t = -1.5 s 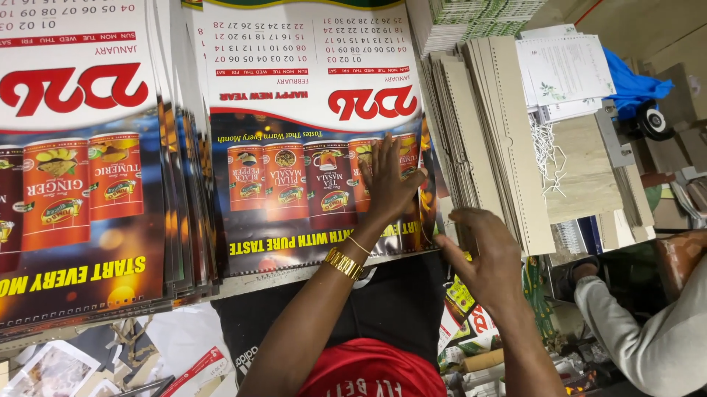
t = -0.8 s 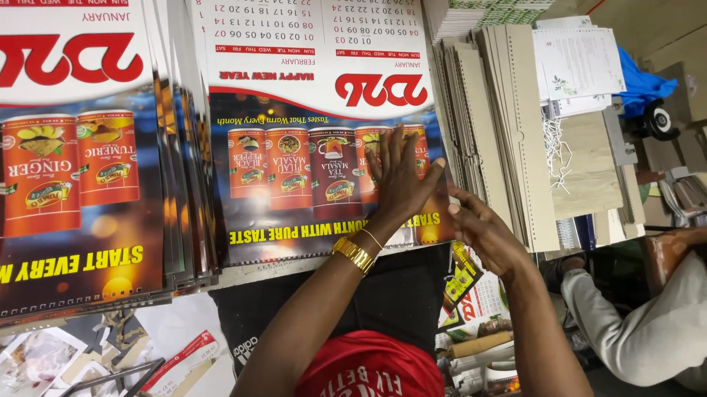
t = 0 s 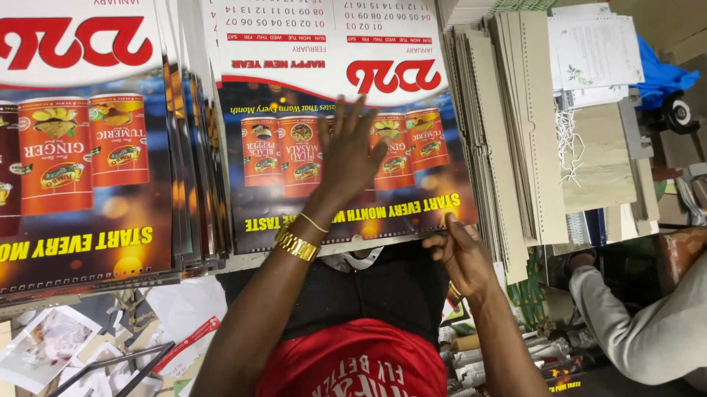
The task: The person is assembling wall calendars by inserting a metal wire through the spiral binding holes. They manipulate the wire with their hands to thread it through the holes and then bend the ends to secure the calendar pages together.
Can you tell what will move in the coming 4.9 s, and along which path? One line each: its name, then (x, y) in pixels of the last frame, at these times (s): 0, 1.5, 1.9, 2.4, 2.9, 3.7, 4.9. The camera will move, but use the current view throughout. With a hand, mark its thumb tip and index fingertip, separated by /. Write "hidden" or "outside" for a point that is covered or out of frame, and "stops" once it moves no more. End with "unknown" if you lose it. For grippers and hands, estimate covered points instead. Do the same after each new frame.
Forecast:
left hand: (386, 143)/(379, 115) (354, 161)/(349, 117) (351, 161)/(349, 117) (355, 162)/(352, 123) (421, 159)/(403, 129) (447, 152)/(413, 120) (434, 143)/(413, 122)
right hand: (449, 220)/(446, 231) (336, 259)/(316, 239) (268, 272)/(284, 268) (463, 226)/(450, 228) (441, 225)/(441, 230) (457, 223)/(476, 202) (434, 226)/(419, 234)

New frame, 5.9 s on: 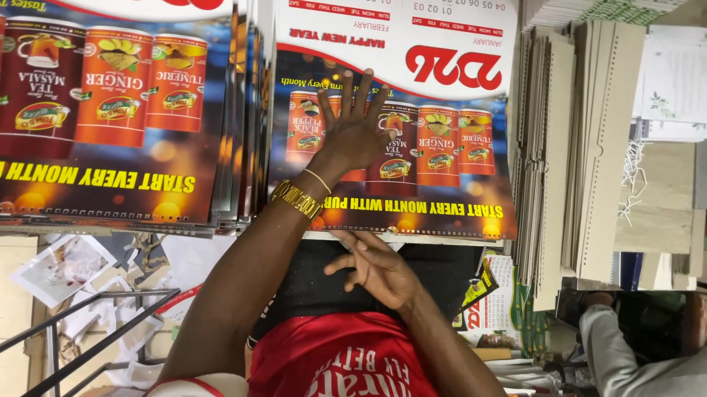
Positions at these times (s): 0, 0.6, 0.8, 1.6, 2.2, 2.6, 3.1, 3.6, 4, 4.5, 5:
set of January calendar pages: (392, 84) (393, 82) (390, 83) (389, 85) (394, 90) (378, 84) (409, 80) (431, 86) (430, 89) (424, 95) (410, 92)
March calendar page with yellow packets: hidden hidden hidden (456, 222) (490, 197) (498, 172) (599, 212) (587, 324) (581, 379) (516, 313) (516, 313)
left hand: (393, 133)/(384, 86) (393, 139)/(384, 89) (395, 137)/(385, 92) (369, 199)/(387, 184) (362, 203)/(376, 189) (352, 198)/(359, 194) (364, 204)/(373, 177) (395, 229)/(410, 216) (388, 238)/(406, 224) (381, 232)/(391, 215) (386, 233)/(399, 221)
right hand: (357, 249)/(337, 234) (370, 242)/(358, 235) (438, 229)/(427, 235) (406, 238)/(401, 223) (504, 253)/(505, 244) (448, 237)/(452, 242) (680, 363)/(705, 352) unknown

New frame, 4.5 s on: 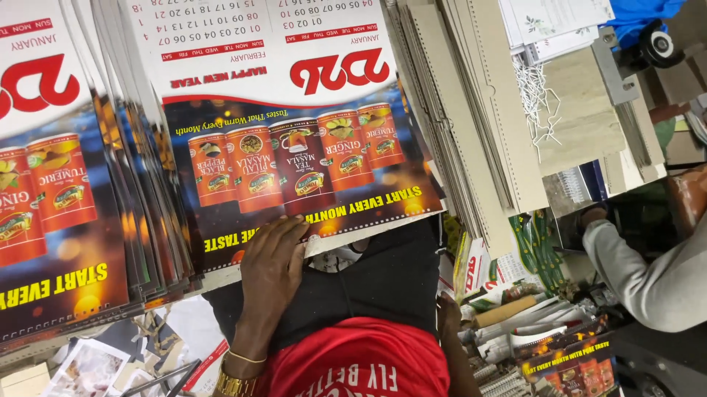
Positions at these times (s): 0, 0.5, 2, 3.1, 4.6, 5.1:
set of January calendar pages: (287, 101) (278, 103) (282, 93) (279, 98) (205, 87) outside
left hand: (303, 242)/(306, 222) (301, 243)/(309, 226) (231, 269)/(204, 256) (217, 268)/(201, 255) (143, 331)/(148, 325) outside
right hand: (446, 296)/(443, 290) (410, 200)/(401, 191) (410, 192)/(404, 193) (406, 195)/(403, 196) (352, 230)/(355, 217) (139, 294)/(153, 327)

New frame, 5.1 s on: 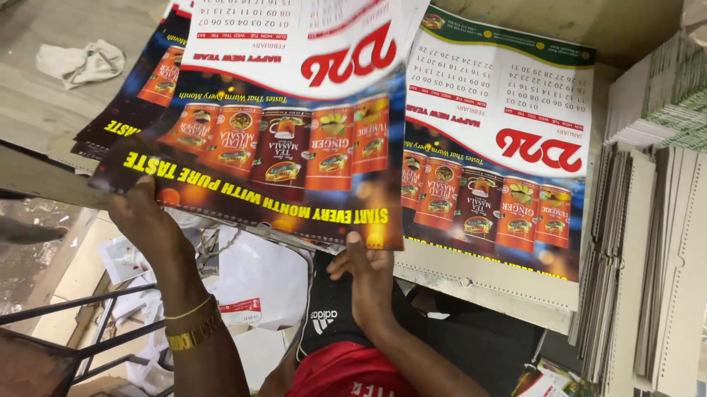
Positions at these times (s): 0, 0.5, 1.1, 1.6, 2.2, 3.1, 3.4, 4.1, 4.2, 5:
set of January calendar pages: (289, 90) (277, 66) (255, 54) (255, 73) stops
calendar with cardboard header strip: (488, 160) (488, 160) (488, 160) (494, 160) (494, 169) (470, 179) (470, 180) stops
white spiral binding wire: hidden hidden hidden hidden (418, 276) (391, 274) (391, 274) (368, 263) (368, 263) (368, 277)
left hand: (143, 182)/(129, 170) (100, 150)/(72, 140) (97, 114)/(112, 129) (402, 274)/(420, 255) (391, 258)/(397, 256) (373, 264)/(368, 264) (372, 261)/(367, 263) (370, 262)/(366, 261) (373, 263)/(368, 257) (375, 274)/(379, 262)
right hand: (353, 235)/(340, 263) (338, 246)/(339, 226) (438, 284)/(442, 267) (445, 278)/(445, 271) (444, 280)/(445, 274) (401, 279)/(380, 264) (406, 280)/(381, 266) (381, 261)/(382, 262) (381, 260)/(384, 259) (369, 272)/(370, 274)

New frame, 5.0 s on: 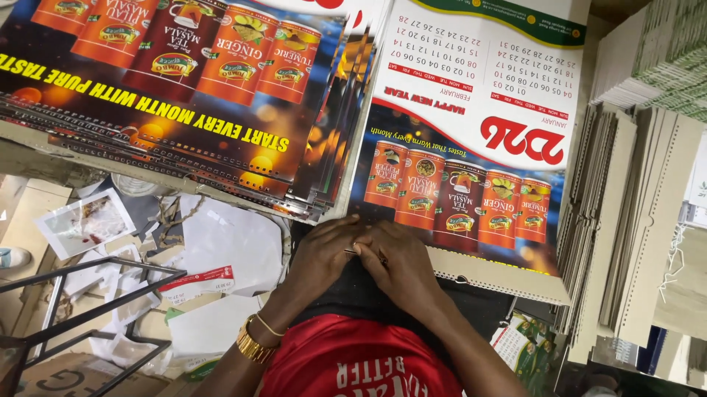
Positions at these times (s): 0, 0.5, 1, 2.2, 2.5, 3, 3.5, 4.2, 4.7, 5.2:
white spiral binding wire: (353, 251) (449, 296) (369, 292) (398, 280) (404, 278) (437, 312) (420, 292) (418, 302) (393, 341) (469, 345)
left hand: (360, 246)/(364, 233) (338, 233)/(361, 228) (349, 259)/(376, 234) (390, 257)/(417, 233) (402, 254)/(426, 231) (401, 254)/(426, 229) (409, 275)/(455, 255) (428, 257)/(464, 259) (436, 264)/(468, 257) (424, 279)/(444, 268)
right hand: (355, 246)/(356, 248) (510, 333)/(497, 329) (380, 284)/(369, 281) (389, 289)/(397, 300) (401, 296)/(405, 304) (451, 287)/(449, 300) (413, 278)/(410, 276) (402, 309)/(416, 333) (391, 346)/(400, 363) (498, 317)/(481, 360)

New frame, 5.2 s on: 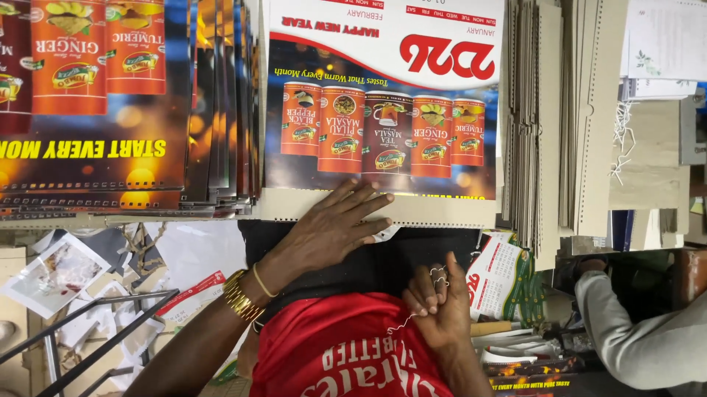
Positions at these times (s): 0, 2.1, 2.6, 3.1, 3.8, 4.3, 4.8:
white spiral binding wire: (431, 289) (382, 298) (394, 274) (404, 255) hidden hidden hidden
white wire hanger hook: hidden (432, 266) (391, 226) (366, 219) (342, 229) (379, 257) (628, 201)
left hand: (374, 237)/(390, 220) (362, 262)/(352, 253) (382, 233)/(385, 233) (357, 222)/(366, 229) (318, 228)/(328, 235) (379, 251)/(372, 258) (386, 227)/(394, 200)
right hand: (452, 253)/(444, 301) (411, 263)/(412, 247) (389, 250)/(358, 239) (409, 238)/(395, 257) (364, 212)/(372, 205) (389, 267)/(388, 250) (631, 206)/(620, 203)

